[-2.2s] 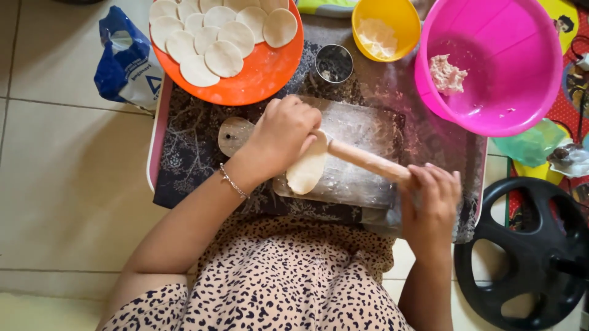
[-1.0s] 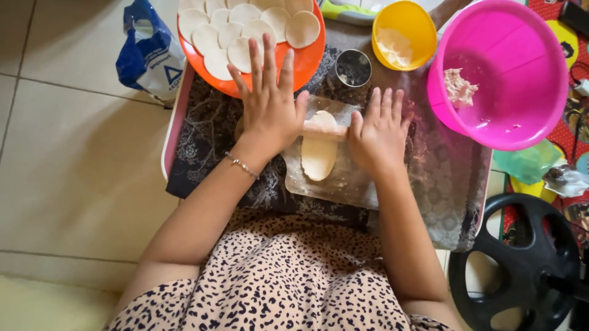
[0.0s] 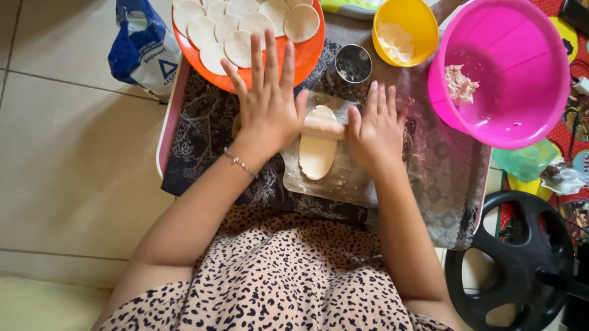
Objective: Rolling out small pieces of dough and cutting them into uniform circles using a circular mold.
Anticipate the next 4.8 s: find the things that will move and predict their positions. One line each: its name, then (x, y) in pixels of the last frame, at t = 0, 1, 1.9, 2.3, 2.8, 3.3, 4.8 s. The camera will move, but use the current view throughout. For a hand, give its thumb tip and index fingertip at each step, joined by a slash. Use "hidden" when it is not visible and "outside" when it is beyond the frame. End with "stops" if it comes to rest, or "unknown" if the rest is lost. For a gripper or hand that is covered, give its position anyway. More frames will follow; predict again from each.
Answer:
wooden rolling pin: (322, 128) (324, 122) (325, 136) (416, 131) (426, 133) (388, 122) (322, 155)
flattened oval piece of dough: (318, 143) (316, 142) (315, 144) (315, 146) (337, 122) (326, 126) (327, 127)
left hand: (306, 89)/(289, 38) (309, 83)/(291, 27) (307, 79)/(305, 47) (320, 112)/(330, 95) (335, 91)/(335, 95) (319, 164)/(319, 160) (312, 134)/(302, 86)
right hand: (353, 108)/(377, 85) (354, 98)/(378, 75) (338, 156)/(349, 136) (422, 168)/(432, 152) (432, 172)/(443, 156) (404, 162)/(412, 142) (340, 144)/(362, 117)

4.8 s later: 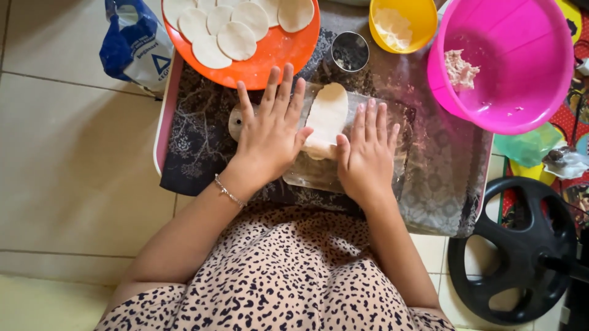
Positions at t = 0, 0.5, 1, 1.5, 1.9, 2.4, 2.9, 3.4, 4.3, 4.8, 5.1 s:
wooden rolling pin: (322, 149) (322, 150) (322, 150) (321, 156) (320, 157) (324, 144) (321, 169) (394, 158) (444, 153) (318, 141) (316, 134)
flattened oval piece of dough: (327, 120) (327, 121) (328, 121) (328, 120) (327, 121) (325, 123) (327, 127) (324, 129) (330, 171) (312, 156) (313, 152)
left hand: (311, 127)/(300, 78) (313, 127)/(302, 79) (312, 129)/(304, 81) (308, 141)/(305, 97) (306, 144)/(303, 99) (311, 116)/(300, 73) (304, 157)/(297, 114) (333, 99)/(321, 82) (337, 144)/(334, 141) (302, 104)/(284, 68) (302, 93)/(276, 43)
right hand: (340, 136)/(362, 108) (341, 136)/(363, 109) (341, 137)/(366, 108) (337, 151)/(366, 119) (336, 154)/(364, 121) (341, 121)/(367, 93) (326, 183)/(341, 149) (407, 184)/(421, 169) (447, 184)/(464, 169) (332, 156)/(337, 136) (336, 116)/(357, 81)

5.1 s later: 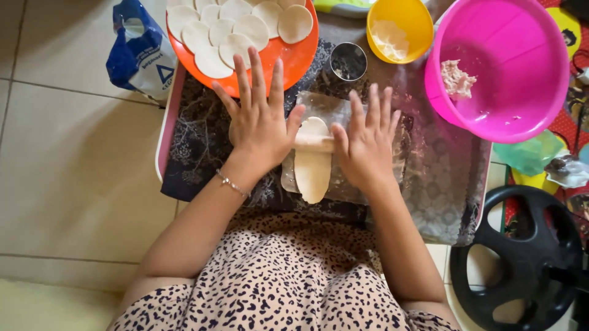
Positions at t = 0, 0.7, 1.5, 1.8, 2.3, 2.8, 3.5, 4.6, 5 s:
wooden rolling pin: (316, 143) (318, 121) (317, 115) (320, 110) (313, 111) (385, 92) (477, 133) (340, 136) (340, 136)
flattened oval piece of dough: (313, 161) (315, 155) (316, 158) (317, 157) (314, 159) (314, 155) (398, 151) (337, 139) (339, 141)
left hand: (302, 104)/(277, 58) (307, 62)/(280, 18) (313, 47)/(285, 4) (310, 36)/outside (295, 88)/(289, 57) (318, 120)/(326, 97) (399, 141)/(410, 130) (324, 104)/(318, 77) (316, 104)/(310, 54)
right hand: (335, 126)/(355, 93) (341, 82)/(365, 46) (339, 69)/(365, 34) (343, 55)/(367, 20) (330, 121)/(327, 97) (399, 123)/(400, 106) (466, 169)/(474, 148) (367, 154)/(363, 132) (374, 116)/(380, 93)

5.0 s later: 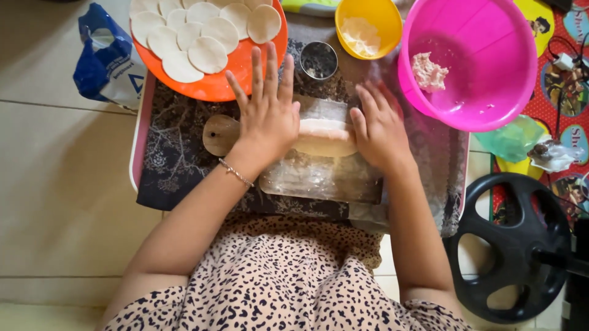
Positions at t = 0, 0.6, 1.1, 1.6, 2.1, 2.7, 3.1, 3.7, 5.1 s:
wooden rolling pin: (322, 133) (324, 136) (325, 138) (326, 142) (328, 145) (326, 149) (326, 152) (325, 155) (331, 125)
left hand: (297, 102)/(285, 52) (295, 107)/(283, 59) (293, 113)/(288, 63) (306, 120)/(290, 70) (306, 130)/(292, 80) (302, 136)/(292, 88) (303, 141)/(293, 94) (303, 148)/(289, 100) (321, 89)/(292, 39)
right hand: (355, 111)/(360, 87) (355, 112)/(366, 84) (355, 117)/(367, 89) (355, 124)/(367, 96) (356, 133)/(373, 101) (352, 139)/(367, 106) (352, 144)/(366, 111) (349, 151)/(362, 119) (363, 105)/(371, 79)

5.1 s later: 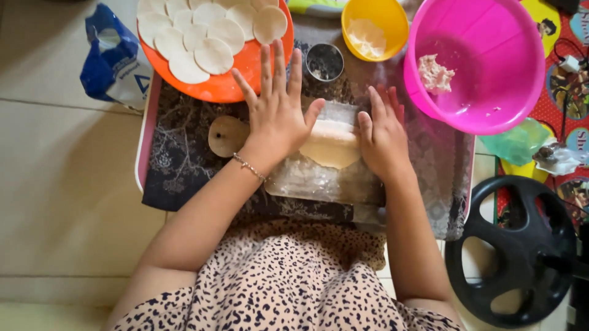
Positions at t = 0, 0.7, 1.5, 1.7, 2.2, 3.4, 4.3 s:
wooden rolling pin: (331, 134) (333, 146) (334, 134) (335, 129) (335, 128) (334, 123) (328, 116)
left hand: (321, 99)/(293, 50) (317, 126)/(298, 77) (315, 104)/(306, 54) (316, 107)/(306, 58) (307, 89)/(289, 38) (312, 73)/(284, 27) (307, 97)/(295, 62)
right hand: (363, 115)/(371, 89) (356, 136)/(372, 106) (357, 113)/(374, 87) (356, 115)/(375, 88) (363, 103)/(382, 80) (364, 91)/(381, 73) (356, 111)/(364, 91)

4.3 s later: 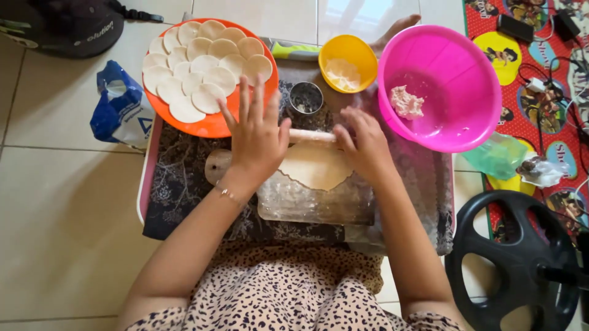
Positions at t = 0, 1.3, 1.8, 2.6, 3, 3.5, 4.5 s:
wooden rolling pin: (311, 136) (341, 154) (344, 156) (345, 145) (342, 136) (371, 142) (399, 151)
flattened oval piece of dough: (314, 165) (320, 168) (324, 167) (324, 167) (321, 161) (315, 159) (300, 151)
left hand: (290, 120)/(277, 91) (342, 123)/(336, 75) (344, 126)/(336, 80) (358, 102)/(361, 59) (331, 110)/(329, 84) (303, 164)/(290, 141) (348, 154)/(351, 152)
right hand: (337, 130)/(342, 112) (366, 150)/(379, 134) (364, 153)/(380, 133) (367, 133)/(376, 116) (353, 160)/(364, 135) (381, 169)/(389, 154) (399, 178)/(410, 163)

